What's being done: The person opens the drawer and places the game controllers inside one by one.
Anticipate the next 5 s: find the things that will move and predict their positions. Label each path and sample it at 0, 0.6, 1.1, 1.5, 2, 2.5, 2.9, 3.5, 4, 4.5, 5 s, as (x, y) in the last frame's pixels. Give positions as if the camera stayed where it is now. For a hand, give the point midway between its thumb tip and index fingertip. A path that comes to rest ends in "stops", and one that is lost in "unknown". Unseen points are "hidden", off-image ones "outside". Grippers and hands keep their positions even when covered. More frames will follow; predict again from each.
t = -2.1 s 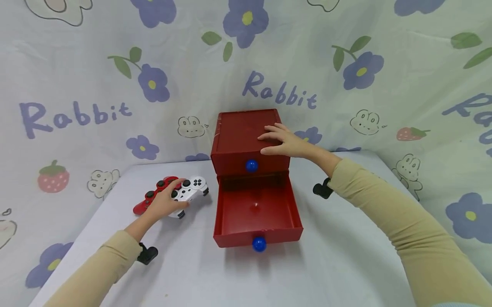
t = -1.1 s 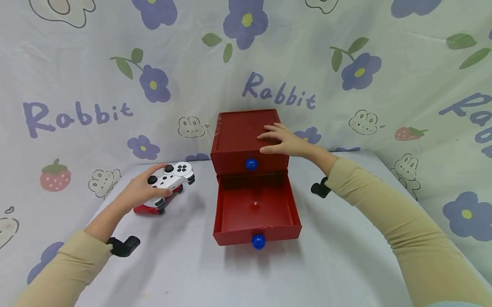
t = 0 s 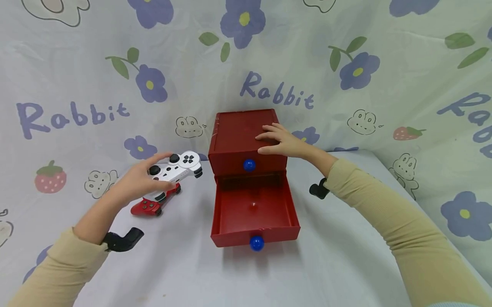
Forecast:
white game controller: (174, 171) (181, 175) (182, 177) (188, 182) (203, 183) (224, 183) (242, 187) (254, 192) stops
left hand: (164, 169) (172, 173) (172, 176) (178, 182) (195, 185) (213, 188) (228, 192) (246, 196) (248, 196) stops

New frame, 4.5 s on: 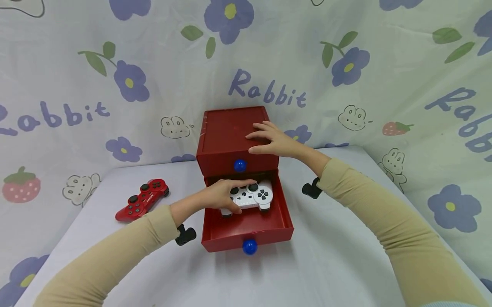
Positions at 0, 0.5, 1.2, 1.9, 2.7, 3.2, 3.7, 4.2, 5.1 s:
red drawer with blue knob: (248, 218) (248, 218) (248, 218) (248, 218) (247, 219) (246, 214) (246, 203) (243, 198) (243, 186)
left hand: (241, 197) (241, 195) (227, 196) (245, 254) (249, 253) (247, 245) (246, 227) (243, 218) (241, 194)

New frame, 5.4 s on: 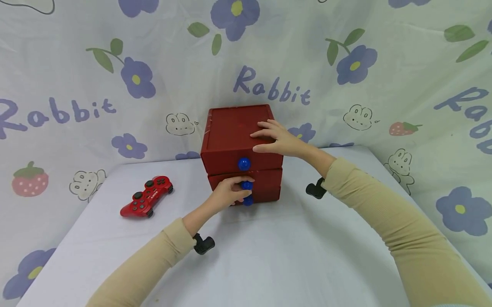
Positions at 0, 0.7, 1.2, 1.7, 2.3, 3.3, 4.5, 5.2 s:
red drawer with blue knob: (244, 160) (244, 160) (244, 160) (244, 159) (245, 159) (245, 168) (247, 182) (247, 190)
left hand: (244, 188) (239, 183) (235, 169) (237, 163) (243, 163) (243, 181) (244, 207) (245, 221)

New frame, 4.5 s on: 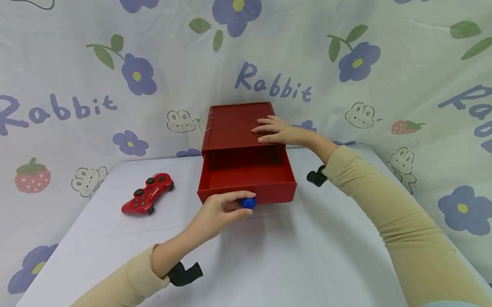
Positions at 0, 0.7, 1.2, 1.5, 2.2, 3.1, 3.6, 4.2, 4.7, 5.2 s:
red drawer with blue knob: (248, 181) (248, 189) (248, 193) stops
left hand: (245, 206) (245, 220) (245, 229) (246, 231) (215, 217) (119, 160) (114, 167) (136, 184) (142, 189) (142, 187)

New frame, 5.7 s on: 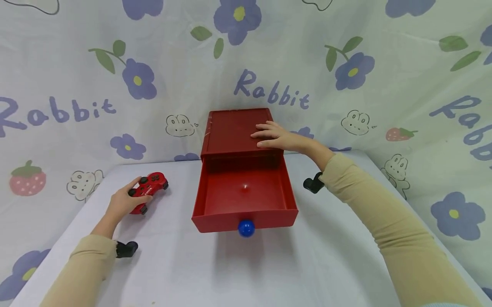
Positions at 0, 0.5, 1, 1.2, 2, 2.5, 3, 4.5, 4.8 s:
red game controller: (146, 189) (143, 178) (142, 165) (142, 162) (148, 147) (166, 144) (201, 152) (246, 176) (248, 180)
left hand: (135, 186) (132, 174) (128, 162) (127, 157) (135, 141) (157, 139) (193, 148) (241, 175) (244, 179)

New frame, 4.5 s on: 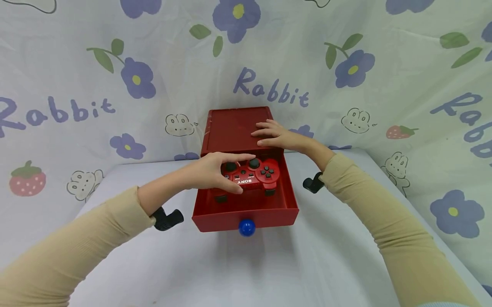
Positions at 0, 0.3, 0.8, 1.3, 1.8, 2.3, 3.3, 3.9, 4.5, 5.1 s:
red drawer with blue knob: (246, 199) (246, 199) (246, 199) (246, 199) (246, 199) (246, 199) (246, 198) (247, 196) (247, 183) (246, 180)
left hand: (241, 174) (243, 178) (244, 177) (245, 173) (235, 175) (230, 202) (243, 234) (244, 230) (243, 209) (243, 202)

